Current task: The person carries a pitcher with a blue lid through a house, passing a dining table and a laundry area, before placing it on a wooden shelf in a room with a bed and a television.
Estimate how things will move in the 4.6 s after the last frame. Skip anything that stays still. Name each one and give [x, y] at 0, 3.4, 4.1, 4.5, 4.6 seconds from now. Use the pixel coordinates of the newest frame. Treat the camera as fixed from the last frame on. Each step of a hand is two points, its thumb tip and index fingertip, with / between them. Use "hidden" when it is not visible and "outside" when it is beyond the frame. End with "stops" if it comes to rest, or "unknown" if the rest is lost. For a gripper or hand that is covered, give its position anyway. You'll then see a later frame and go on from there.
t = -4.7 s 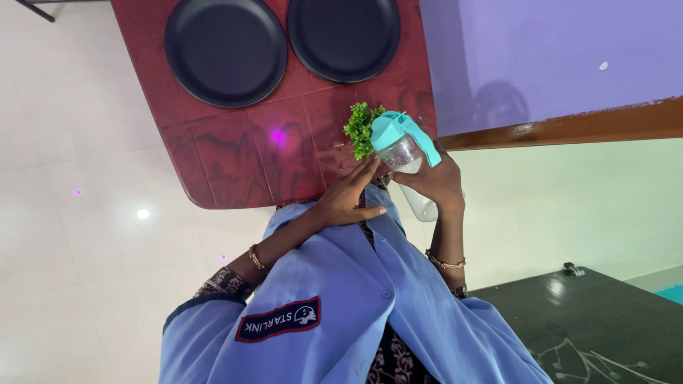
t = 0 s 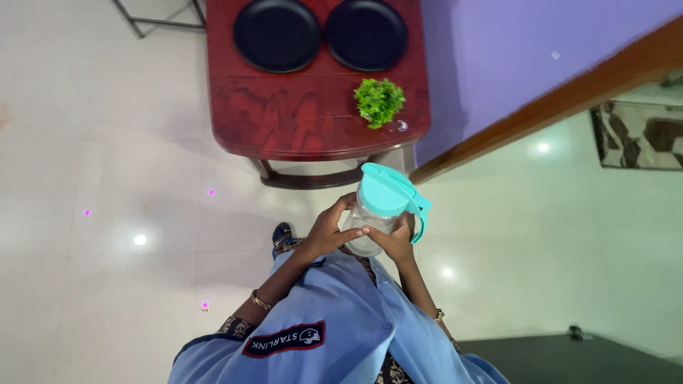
clear pitcher with turquoise lid: [379, 210] outside outside outside outside
left hand: [366, 232]/[361, 195] outside outside outside outside
right hand: [366, 228]/[385, 197] outside outside outside outside

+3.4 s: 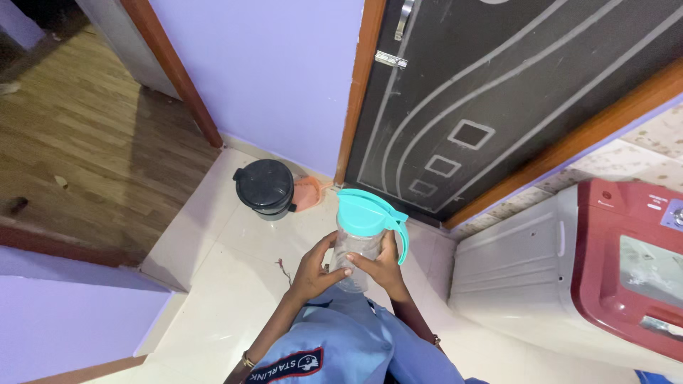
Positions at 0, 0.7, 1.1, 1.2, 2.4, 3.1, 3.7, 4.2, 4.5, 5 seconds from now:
clear pitcher with turquoise lid: [360, 237] [442, 286] [612, 353] [650, 376] outside outside outside outside outside outside
left hand: [351, 270]/[340, 231] [423, 314]/[423, 270] [573, 309]/[583, 282] [610, 316]/[621, 290] outside outside outside outside outside outside
right hand: [349, 254]/[370, 218] [427, 298]/[450, 274] [585, 351]/[632, 352] [618, 368]/[680, 380] outside outside outside outside outside outside

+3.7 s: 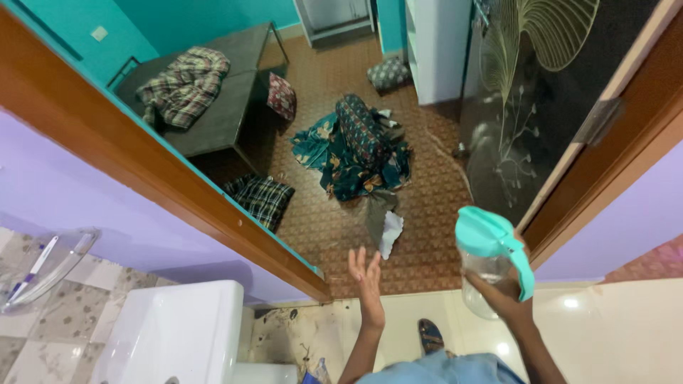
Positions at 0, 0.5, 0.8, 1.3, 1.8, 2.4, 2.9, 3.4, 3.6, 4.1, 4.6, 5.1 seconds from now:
clear pitcher with turquoise lid: [487, 261] [461, 203] [437, 128] [431, 85] [426, 32] [433, 4] outside outside outside outside outside outside
left hand: [356, 279]/[348, 253] [372, 197]/[347, 199] [344, 135]/[322, 140] [376, 89]/[354, 91] [389, 29]/[373, 24] [414, 9]/[409, 3] outside outside outside outside outside outside
right hand: [466, 273]/[498, 236] [446, 210]/[464, 191] [434, 153]/[451, 135] [412, 96]/[428, 80] [415, 49]/[429, 33] [424, 15]/outside outside outside outside outside outside outside

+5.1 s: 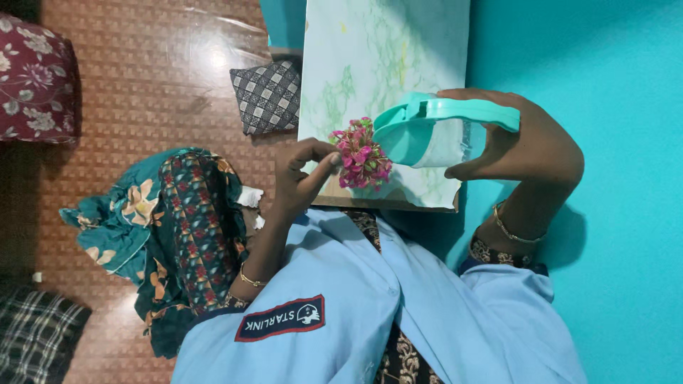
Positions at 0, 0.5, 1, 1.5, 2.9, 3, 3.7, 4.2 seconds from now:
clear pitcher with turquoise lid: [454, 137] [441, 187] [427, 210] [429, 211] [429, 220] stops
left hand: [339, 155]/[337, 156] [403, 257]/[409, 193] [402, 240]/[422, 204] [404, 248]/[426, 201] [381, 267]/[416, 224] [380, 265]/[416, 225] [382, 246]/[416, 216] [380, 244]/[412, 217]
right hand: [450, 183]/[432, 99] [423, 215]/[448, 164] [425, 266]/[449, 181] [478, 263]/[457, 184] [455, 244]/[449, 212] [457, 244]/[449, 212] [456, 242]/[447, 208] [449, 235]/[441, 203]

